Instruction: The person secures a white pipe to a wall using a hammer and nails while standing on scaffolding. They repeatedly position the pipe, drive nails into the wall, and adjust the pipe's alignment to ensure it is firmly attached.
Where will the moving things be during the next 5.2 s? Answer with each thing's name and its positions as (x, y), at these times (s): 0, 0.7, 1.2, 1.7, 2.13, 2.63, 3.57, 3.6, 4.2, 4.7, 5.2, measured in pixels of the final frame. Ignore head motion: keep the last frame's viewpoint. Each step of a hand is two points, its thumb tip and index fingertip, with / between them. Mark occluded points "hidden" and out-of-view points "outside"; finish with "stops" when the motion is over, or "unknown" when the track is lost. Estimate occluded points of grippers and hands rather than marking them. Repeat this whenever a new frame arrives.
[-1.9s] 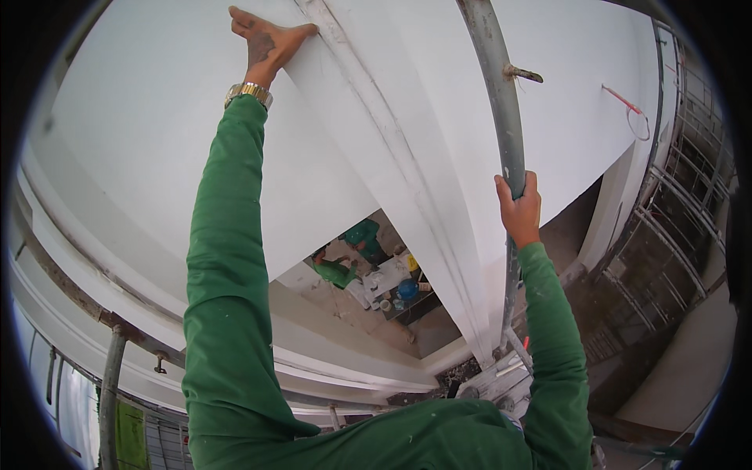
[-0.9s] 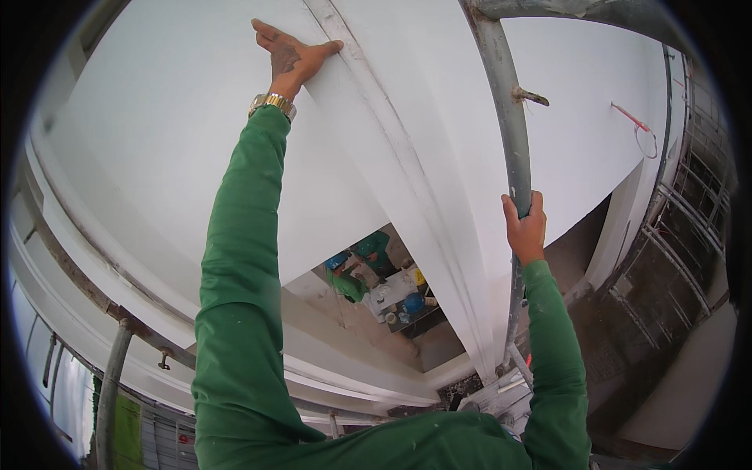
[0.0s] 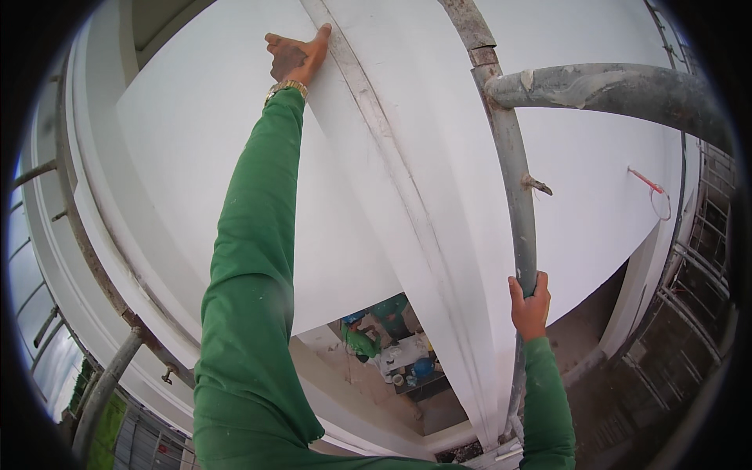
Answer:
left hand: (326, 35)/(270, 40) (318, 27)/(305, 2) (324, 24)/(315, 3) (323, 23)/(312, 4) (325, 25)/(315, 7) (340, 45)/(327, 25) (382, 124)/(368, 91) (382, 124)/(367, 91) (369, 129)/(363, 116) (372, 127)/(366, 126) (368, 131)/(361, 128)
right hand: (511, 280)/(526, 278) (511, 281)/(526, 278) (513, 281)/(527, 279) (507, 282)/(523, 277) (506, 281)/(522, 275) (506, 278)/(522, 274) (510, 277)/(524, 276) (510, 278)/(524, 277) (509, 298)/(526, 289) (521, 308)/(533, 294) (519, 305)/(531, 292)

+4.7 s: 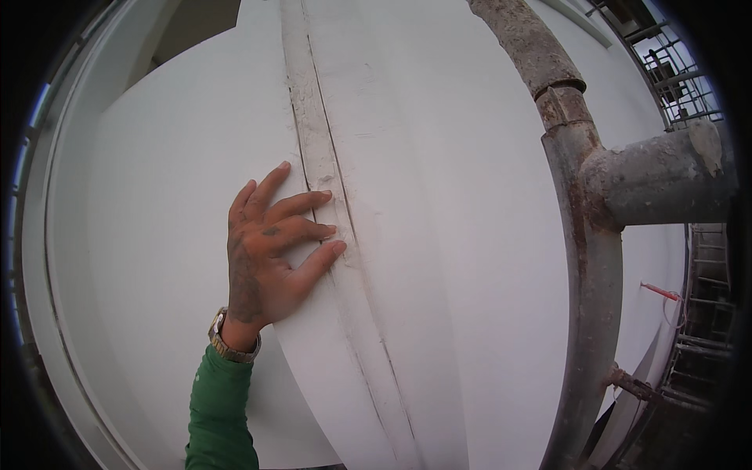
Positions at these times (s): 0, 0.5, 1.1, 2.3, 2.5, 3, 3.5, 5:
left hand: (334, 244)/(325, 241) (327, 251)/(317, 244) (330, 248)/(321, 223) unknown
right hand: outside outside outside (319, 436)/(338, 407) (337, 431)/(345, 405) (349, 456)/(347, 434) (354, 454)/(360, 434) (391, 435)/(394, 429)

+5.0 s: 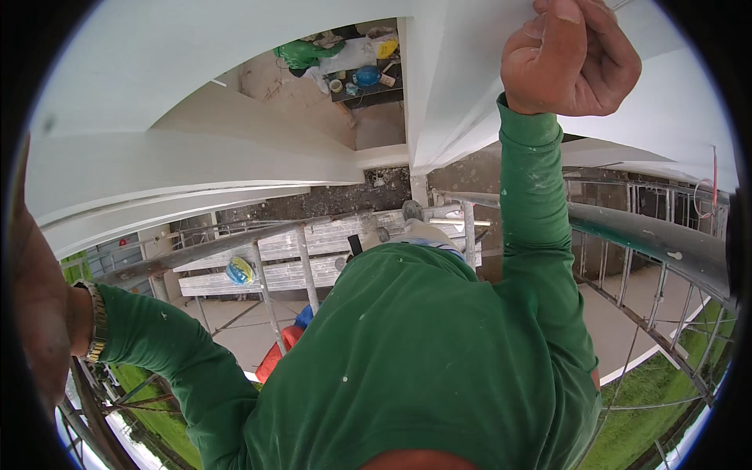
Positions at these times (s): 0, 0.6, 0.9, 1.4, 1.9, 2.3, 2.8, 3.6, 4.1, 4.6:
white plastic pipe with a nail through its end: (454, 222) (454, 222) (454, 222) (454, 222) (454, 222) (465, 220) (416, 236) (362, 236) (356, 256) (393, 255)
claw hammer with black handle: hidden hidden (464, 249) (464, 249) (464, 249) (501, 255) (453, 255) (431, 301) (466, 322) (522, 319)
left hand: (79, 278)/(87, 105) (338, 275)/(328, 267) (324, 272)/(312, 261) (387, 246)/(379, 236) (424, 236)/(428, 226) (440, 228)/(445, 225) (409, 249)/(412, 245) (371, 259)/(370, 239) (352, 236)/(348, 227) (402, 243)/(401, 243)
right hand: (562, 4)/(585, 3) (461, 264)/(467, 261) (444, 307)/(447, 313) (439, 280)/(438, 281) (448, 259)/(453, 262) (474, 264)/(480, 271) (437, 263)/(443, 268) (460, 322)/(449, 311) (449, 324)/(460, 311) (558, 298)/(543, 300)

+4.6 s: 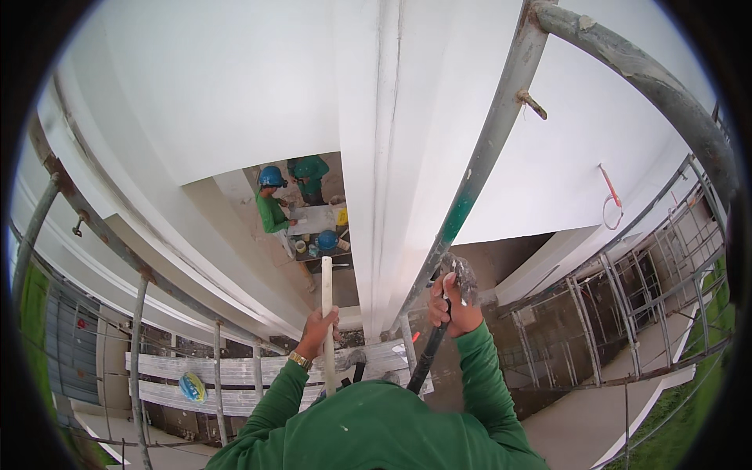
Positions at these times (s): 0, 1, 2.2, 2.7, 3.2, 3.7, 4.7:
white plastic pipe with a nail through its end: (328, 315) outside outside outside outside outside outside
claw hammer with black handle: (437, 331) (463, 83) (472, 34) (480, 29) stops
left hand: (336, 309)/(336, 314) (293, 16)/(280, 12) (300, 9)/(284, 8) (293, 9)/(281, 6) (289, 1)/(276, 3) outside (295, 23)/(286, 12)
right hand: (446, 279)/(439, 293) (450, 127)/(465, 102) outside outside outside outside outside

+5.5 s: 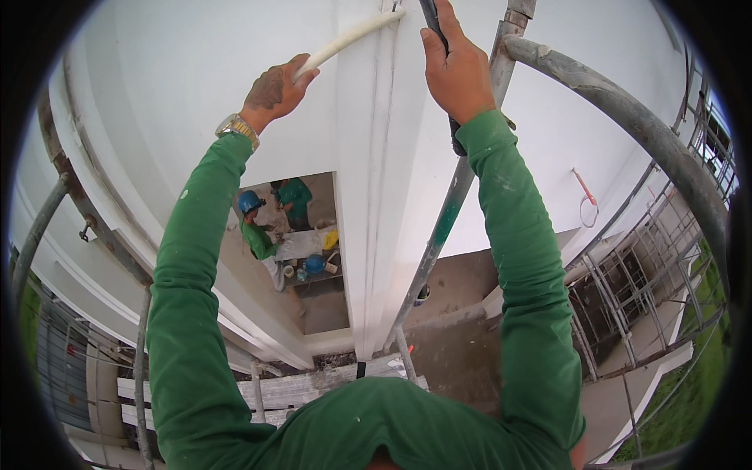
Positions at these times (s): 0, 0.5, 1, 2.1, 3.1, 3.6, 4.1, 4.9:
claw hammer with black handle: (443, 49) (447, 50) (436, 55) (454, 40) (433, 47) (471, 46) (442, 53) (443, 53)
right hand: (424, 37)/(437, 2) (428, 41)/(435, 13) (428, 45)/(435, 13) (437, 16)/outside (443, 53)/(441, 35) (447, 22)/outside (437, 35)/(450, 7) (427, 34)/(432, 4)

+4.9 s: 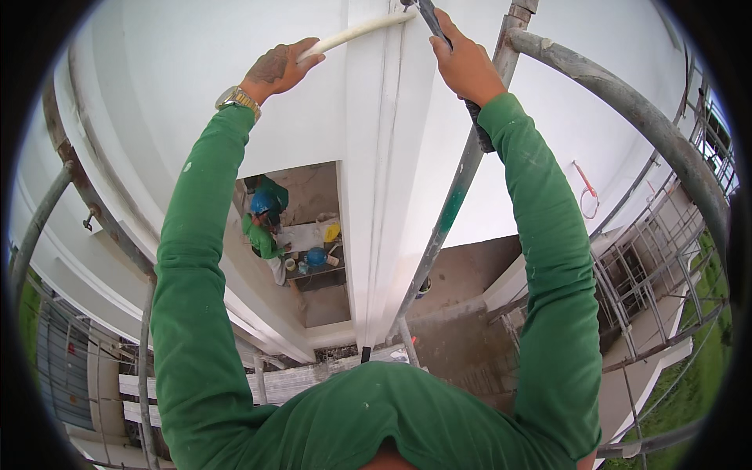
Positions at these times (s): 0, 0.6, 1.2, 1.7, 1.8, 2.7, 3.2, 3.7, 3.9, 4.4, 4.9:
white plastic pipe with a nail through its end: (348, 34) (344, 38) (348, 37) (321, 152) (324, 191) (303, 424) (303, 409) (297, 405) (302, 361) (304, 56) (335, 27)
claw hammer with black handle: (447, 47) (449, 37) (444, 45) (457, 181) (433, 243) (408, 361) (401, 377) (401, 375) (405, 368) (425, 215) (459, 80)
left hand: (321, 57)/(312, 42) (317, 58)/(308, 48) (322, 61)/(313, 47) (305, 176)/(306, 182) (304, 220)/(306, 228) (304, 431)/(305, 439) (307, 417)/(306, 427) (298, 413)/(298, 423) (300, 374)/(301, 381) (290, 83)/(286, 93) (321, 50)/(298, 62)
right hand: (432, 28)/(436, 0) (436, 11)/outside (435, 23)/outside (454, 195)/(454, 176) (426, 260)/(426, 250) (402, 361)/(407, 365) (391, 375)/(398, 381) (395, 376)/(400, 386) (395, 367)/(401, 376) (428, 245)/(418, 247) (460, 100)/(447, 93)

